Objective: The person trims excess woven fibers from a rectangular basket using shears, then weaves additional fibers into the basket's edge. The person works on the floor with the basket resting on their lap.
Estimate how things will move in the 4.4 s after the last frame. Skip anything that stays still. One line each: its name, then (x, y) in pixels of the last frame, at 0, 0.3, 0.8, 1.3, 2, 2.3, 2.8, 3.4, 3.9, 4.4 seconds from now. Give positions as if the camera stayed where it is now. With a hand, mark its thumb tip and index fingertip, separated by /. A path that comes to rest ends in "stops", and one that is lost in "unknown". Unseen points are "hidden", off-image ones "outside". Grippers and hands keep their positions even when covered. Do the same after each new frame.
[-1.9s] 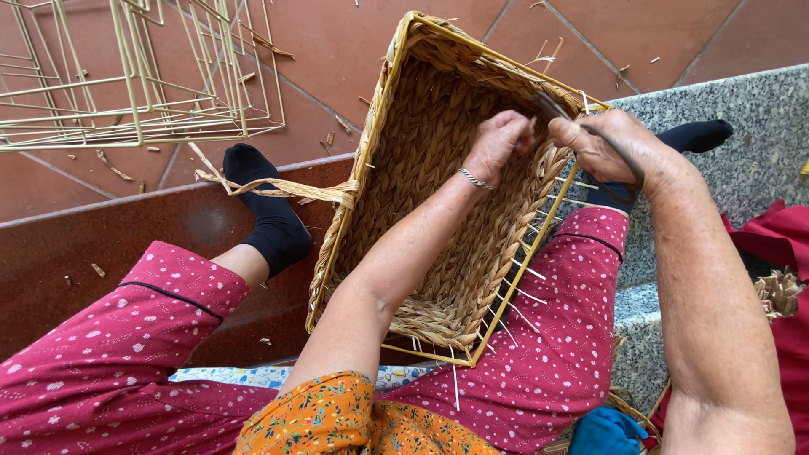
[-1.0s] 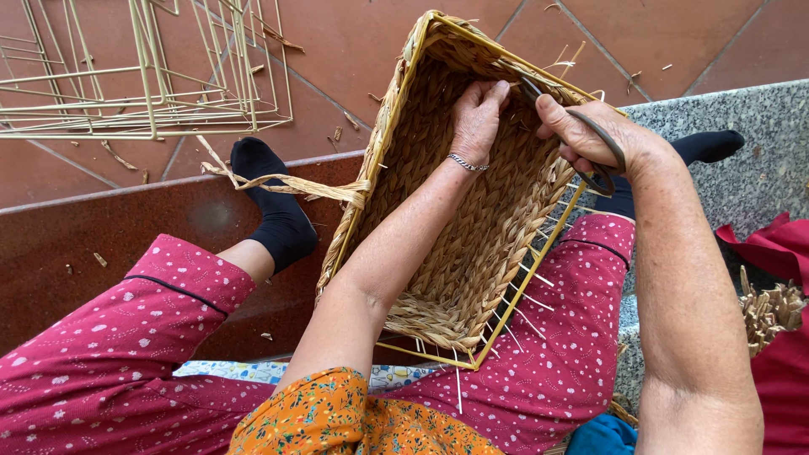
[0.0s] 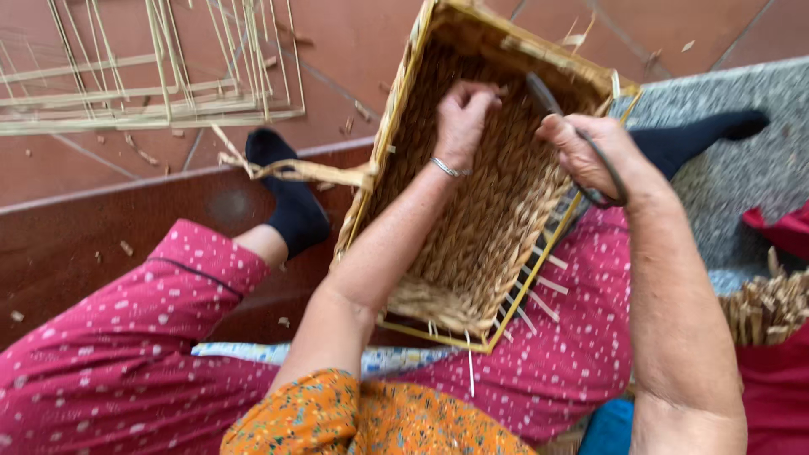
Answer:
rectangular woven basket: (480, 177) (498, 217) (498, 217) (499, 225) (484, 216) (479, 218) (493, 218) (497, 224) stops
dark metal shears: (566, 136) (625, 243) (650, 363) (632, 362) (621, 359) (583, 362) (500, 347) (486, 349) (477, 345) (475, 345)
left hand: (490, 96)/(489, 89) (456, 129)/(463, 132) (411, 299)/(411, 283) (394, 313)/(409, 303) (447, 287)/(444, 289) (446, 287)/(441, 287) (456, 298)/(457, 298) (461, 296)/(459, 296) (462, 303)/(461, 300) (462, 305)/(463, 302)
right hand: (545, 124)/(540, 140) (637, 244)/(594, 230) (676, 377)/(623, 336) (639, 363)/(610, 330) (612, 359)/(597, 332) (554, 370)/(567, 323) (478, 377)/(512, 334) (465, 376)/(496, 338) (475, 371)/(487, 341) (457, 387)/(489, 336)

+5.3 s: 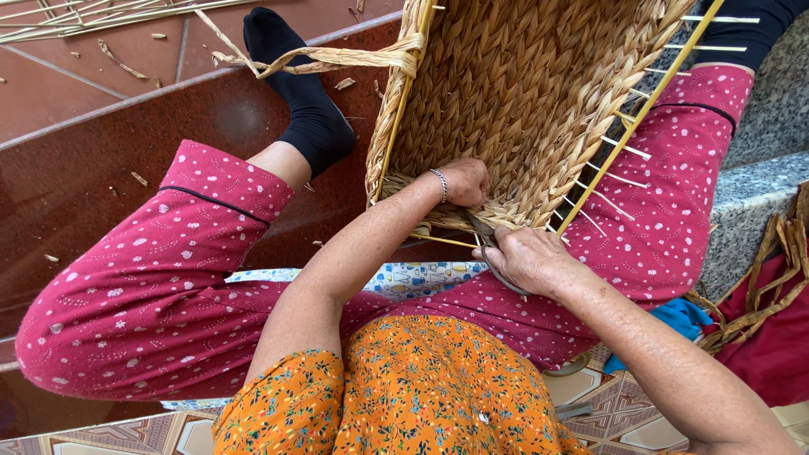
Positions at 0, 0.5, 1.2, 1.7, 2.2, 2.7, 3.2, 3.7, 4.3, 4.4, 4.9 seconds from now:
rectangular woven basket: (525, 101) (524, 103) (520, 102) (518, 103) (512, 105) (513, 104) (515, 105) (516, 103) (517, 99) (516, 96) (508, 96)
dark metal shears: (489, 243) (486, 241) (487, 239) (493, 241) (490, 243) (481, 240) (503, 238) (501, 235) (499, 232) (497, 232) (537, 269)
left hand: (478, 203)/(478, 201) (478, 205)/(478, 203) (476, 200)/(476, 202) (474, 200)/(473, 201) (472, 206)/(471, 203) (475, 202)/(474, 201) (470, 199)/(470, 201) (470, 198)/(470, 200) (474, 201)/(472, 201) (472, 196)/(473, 199) (463, 149)/(470, 144)
right hand: (476, 251)/(502, 243) (467, 263)/(492, 232) (474, 257)/(489, 227) (486, 260)/(495, 233) (471, 264)/(509, 235) (463, 251)/(496, 242) (487, 278)/(524, 229) (485, 281)/(518, 222) (481, 257)/(520, 224) (482, 255)/(520, 234) (525, 287)/(526, 253)

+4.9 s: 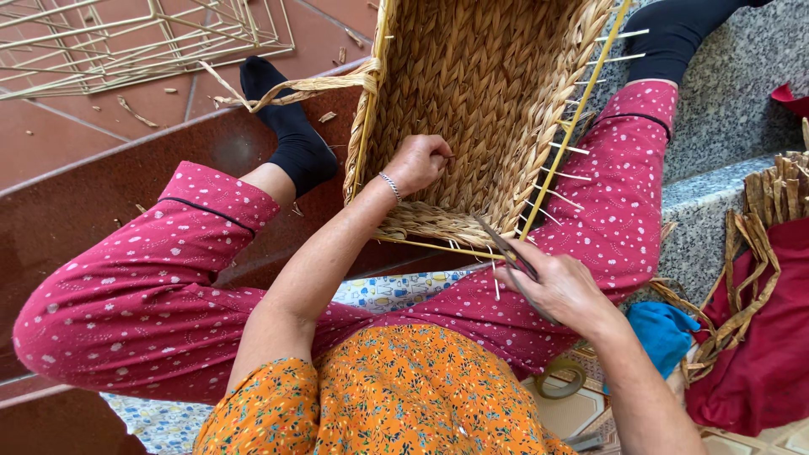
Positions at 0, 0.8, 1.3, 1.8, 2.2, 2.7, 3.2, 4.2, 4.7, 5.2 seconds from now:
rectangular woven basket: (478, 111) (471, 102) (459, 57) (473, 34) (520, 72) (467, 96) (436, 95) (515, 121) (499, 122) (481, 139)
dark metal shears: (513, 259) (594, 260) (600, 251) (595, 251) (628, 235) (675, 147) (671, 24) (670, 198) (645, 237) (660, 260)
left hand: (442, 161)/(449, 156) (441, 241)/(432, 232) (457, 143)/(444, 137) (427, 67)/(425, 75) (304, 163)/(316, 182) (266, 163)/(284, 150) (260, 183)/(268, 162) (332, 158)/(295, 113) (302, 185)/(277, 144) (311, 164)/(272, 124)
right hand: (503, 275)/(503, 247) (600, 259)/(571, 243) (604, 251)/(574, 233) (606, 246)/(574, 225) (647, 239)/(607, 204) (683, 126)/(673, 121) (657, 5)/outside (659, 173)/(679, 176) (613, 213)/(642, 213) (629, 237)/(660, 226)

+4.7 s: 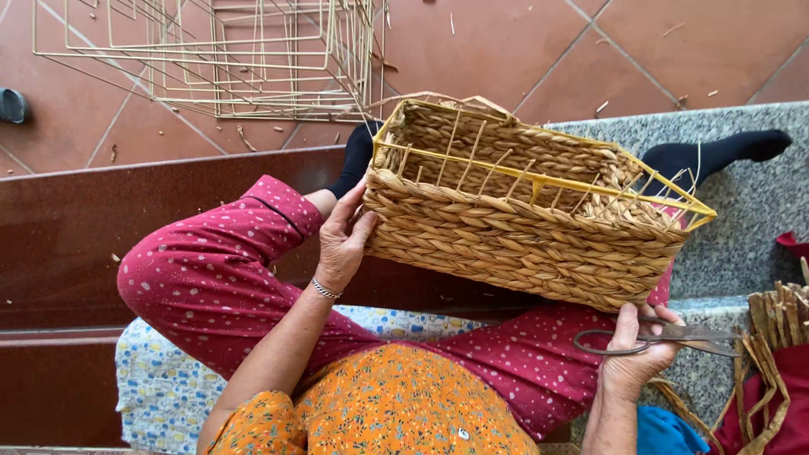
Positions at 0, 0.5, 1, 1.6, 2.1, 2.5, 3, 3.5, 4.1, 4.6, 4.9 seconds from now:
rectangular woven basket: (528, 205) (513, 213) (491, 225) (514, 222) (501, 207) (499, 198) (406, 257) (505, 326) (542, 321) (534, 320) (531, 307)
dark metal shears: (657, 336) (671, 358) (646, 304) (644, 311) (644, 301) (632, 284) (620, 264) (636, 410) (659, 443) (664, 442) (647, 418)
left hand: (373, 214)/(366, 182) (385, 201)/(367, 169) (358, 238)/(346, 207) (376, 218)/(373, 192) (339, 160)/(347, 158) (350, 136)/(363, 153) (454, 237)/(464, 217) (589, 397)/(637, 393) (422, 273)/(429, 220) (412, 286)/(417, 237) (416, 291)/(418, 240)
right hand: (627, 308)/(654, 313) (640, 329)/(670, 326) (647, 271)/(655, 268) (638, 274)/(662, 275) (642, 267)/(658, 256) (639, 251)/(649, 248) (632, 238)/(642, 236) (616, 389)/(647, 369) (650, 421)/(669, 408) (655, 425)/(671, 405) (643, 409)/(653, 391)

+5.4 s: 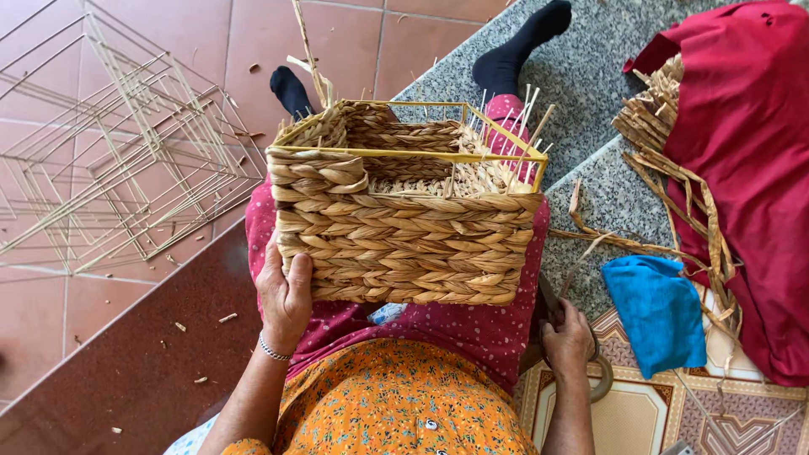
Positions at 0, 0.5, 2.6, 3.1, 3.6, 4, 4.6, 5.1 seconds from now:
rectangular woven basket: (404, 209) (390, 194) hidden hidden (388, 177) (382, 180) stops
large red cloth: (746, 177) (746, 177) outside outside stops
tied bundle of dried fibers: (651, 111) (651, 111) (651, 111) (700, 140) (648, 167) (639, 175) (631, 198) (631, 198)
right hand: (545, 321)/(563, 297) (613, 254)/(618, 252) (736, 198)/(739, 202) (712, 185)/(737, 173) (641, 206)/(688, 175) (643, 210)/(668, 193) (646, 204)/(648, 195) (608, 180)/(609, 180)

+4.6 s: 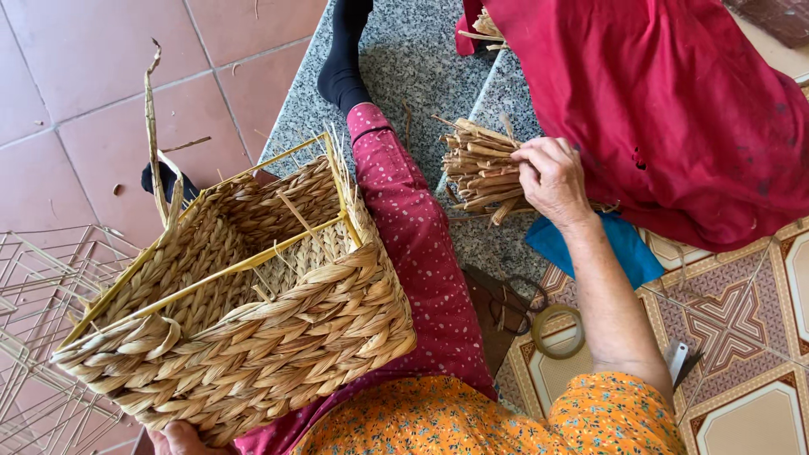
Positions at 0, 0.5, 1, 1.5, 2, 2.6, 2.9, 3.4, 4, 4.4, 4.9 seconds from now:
rectangular woven basket: (247, 297) (249, 294) (247, 295) (266, 280) (266, 280) (273, 289) (282, 285) (282, 290) (272, 292) (264, 293) (263, 289)
long dried fiber strand: hidden (505, 168) (463, 190) (396, 304) (411, 310) (413, 323) (377, 268) (359, 263) (331, 273) (318, 294) (320, 292)
left hand: (178, 413)/(162, 388) (180, 417)/(150, 386) (176, 414)/(151, 381) outside/(184, 434) (159, 411)/(146, 387) (205, 292)/(193, 238) (239, 268)/(252, 222) (194, 308)/(204, 269) (212, 356)/(202, 333) (279, 405)/(278, 369) (265, 332)/(270, 302)
right hand: (523, 166)/(518, 157) (474, 161)/(475, 162) (369, 183)/(363, 181) outside (398, 308)/(401, 313) (352, 309)/(362, 330) (279, 292)/(270, 286) (300, 275)/(297, 274) (290, 277)/(289, 278) (287, 319)/(274, 289) (293, 311)/(278, 295)

